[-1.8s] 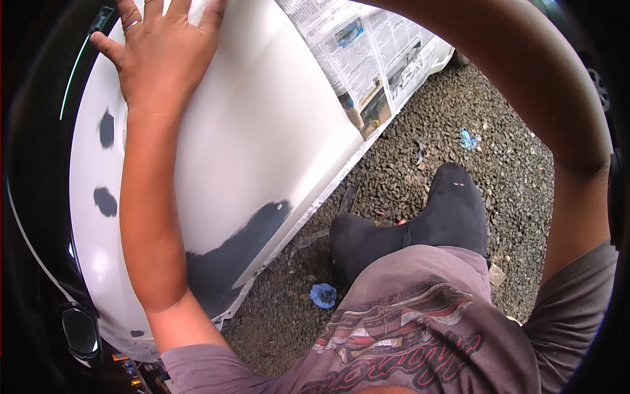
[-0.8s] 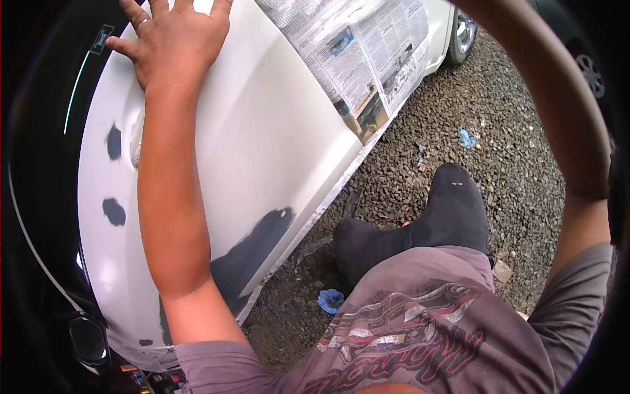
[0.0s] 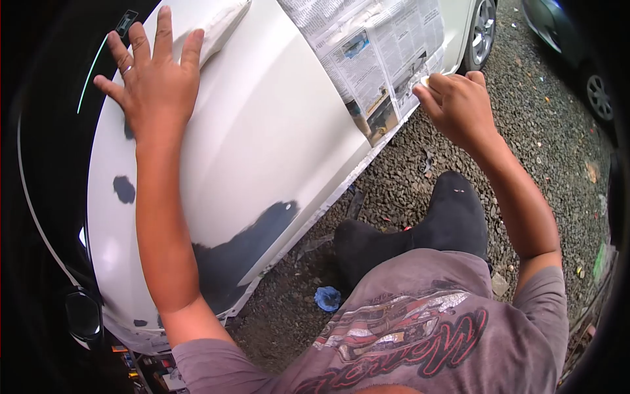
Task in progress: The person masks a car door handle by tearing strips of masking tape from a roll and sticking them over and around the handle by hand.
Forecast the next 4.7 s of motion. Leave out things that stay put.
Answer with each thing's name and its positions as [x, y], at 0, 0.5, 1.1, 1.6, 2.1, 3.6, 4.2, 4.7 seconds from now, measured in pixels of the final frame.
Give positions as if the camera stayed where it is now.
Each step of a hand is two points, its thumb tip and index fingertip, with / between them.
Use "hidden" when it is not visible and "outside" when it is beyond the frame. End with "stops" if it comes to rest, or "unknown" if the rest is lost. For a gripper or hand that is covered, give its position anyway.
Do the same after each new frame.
roll of masking tape: [426, 83] [404, 84] [349, 112] [343, 122] [378, 141] [256, 134] hidden hidden
strip of masking tape: hidden hidden hidden hidden hidden [192, 167] [172, 122] [169, 116]
left hand: [200, 39]/[165, 11] [150, 82]/[125, 54] [171, 104]/[160, 92] [161, 115]/[154, 101] [170, 122]/[155, 110] [196, 172]/[191, 168] [170, 125]/[167, 130] [174, 126]/[170, 132]
right hand: [419, 88]/[440, 101] [398, 88]/[425, 101] [343, 123]/[369, 128] [338, 132]/[364, 135] [375, 148]/[394, 153] [262, 160]/[269, 147] [234, 45]/[270, 50] [230, 41]/[254, 49]

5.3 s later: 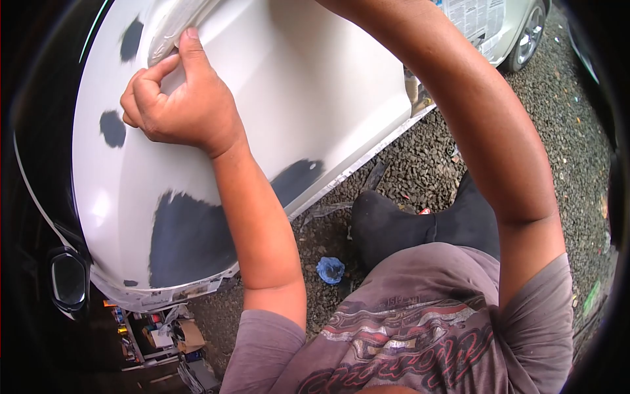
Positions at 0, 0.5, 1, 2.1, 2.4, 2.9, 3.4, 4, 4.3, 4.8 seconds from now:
roll of masking tape: hidden hidden hidden hidden [493, 48] [409, 72] [280, 69] [248, 12] [231, 49] [243, 33]
left hand: [191, 36]/[176, 60] [194, 34]/[146, 24] outside outside outside [206, 7]/outside [197, 10]/outside [199, 4]/outside [209, 5]/outside [188, 17]/outside
right hand: outside outside outside outside [468, 48]/[484, 64] [395, 77]/[415, 90] outside outside outside outside

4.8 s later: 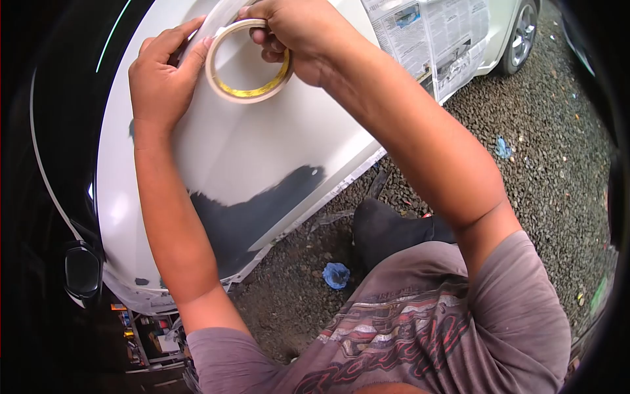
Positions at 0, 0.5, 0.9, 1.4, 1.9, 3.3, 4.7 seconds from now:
roll of masking tape: [249, 61] [271, 47] [267, 48] [245, 97] [268, 101] [303, 81] [451, 93]
short strip of masking tape: hidden hidden hidden hidden hidden [270, 92] outside
left hand: [205, 46]/[201, 19] [193, 71]/[196, 26] [187, 73]/[182, 46] [182, 84]/[166, 40] [191, 77]/[172, 53] [248, 99]/[247, 97] outside
right hand: [246, 16]/[243, 29] [256, 5]/[248, 21] [266, 2]/[248, 16] [212, 65]/[219, 64] [241, 56]/[243, 63] [298, 89]/[302, 72] [450, 65]/[443, 68]

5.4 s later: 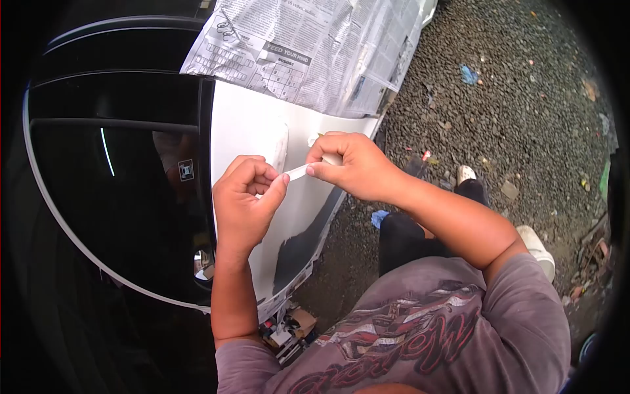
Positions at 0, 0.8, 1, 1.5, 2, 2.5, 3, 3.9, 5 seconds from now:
roll of masking tape: [321, 146] [282, 203] [293, 175] [316, 118] [318, 115] [314, 117] [315, 114] [316, 115] [307, 138]
short strip of masking tape: [297, 172] [266, 225] [238, 187] [291, 134] [290, 127] [282, 123] [282, 124] stops
left hand: [283, 178]/[273, 181] [256, 229]/[249, 229] [234, 191]/[230, 193] [279, 140]/[280, 133] [282, 131]/[281, 125] [277, 130]/[272, 112] [272, 133]/[272, 119] [278, 146]/[277, 128] [278, 162]/[278, 134]
right hand: [308, 173]/[311, 163] [269, 221]/[275, 223] [370, 165]/[367, 166] [296, 130]/[312, 103] [296, 128]/[316, 109] [297, 125]/[316, 111] [296, 123]/[319, 108] [292, 123]/[323, 109] [298, 153]/[303, 121]

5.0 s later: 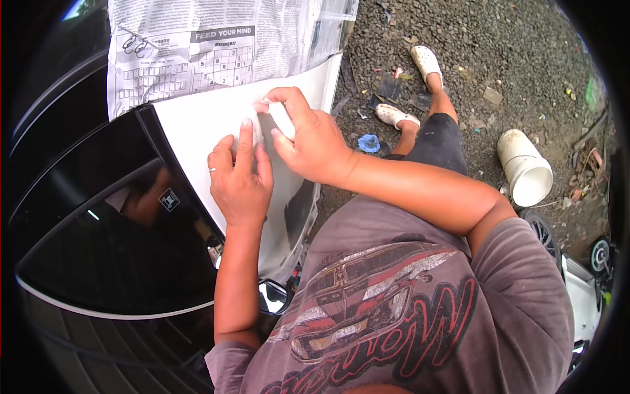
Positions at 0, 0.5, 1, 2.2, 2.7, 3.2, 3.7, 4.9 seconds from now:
roll of masking tape: [282, 118] [283, 122] [294, 157] hidden hidden [305, 126] [296, 86] [300, 111]
left hand: [258, 151]/[247, 123] [254, 151]/[243, 126] [258, 140]/[265, 135] [241, 107]/[231, 119] [241, 109]/[232, 123] [239, 111]/[233, 126] [246, 136]/[241, 110] [253, 150]/[245, 116]
right hand: [276, 137]/[270, 101] [277, 141]/[271, 100] [297, 166]/[267, 121] [259, 96]/[264, 104] [258, 100]/[264, 108] [260, 112]/[265, 119] [269, 108]/[262, 102] [289, 149]/[258, 110]

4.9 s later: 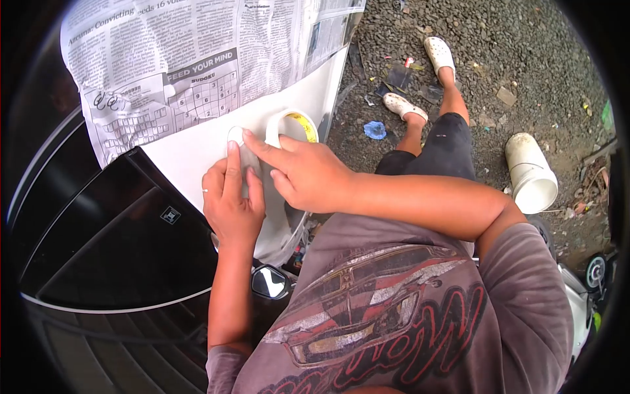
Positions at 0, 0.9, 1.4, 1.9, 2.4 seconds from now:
left hand: [246, 172]/[235, 143] [232, 173]/[229, 145] stops
right hand: [281, 173]/[248, 135] [281, 168]/[243, 146] [281, 175]/[253, 136] [283, 180]/[252, 144] [272, 161]/[250, 129]

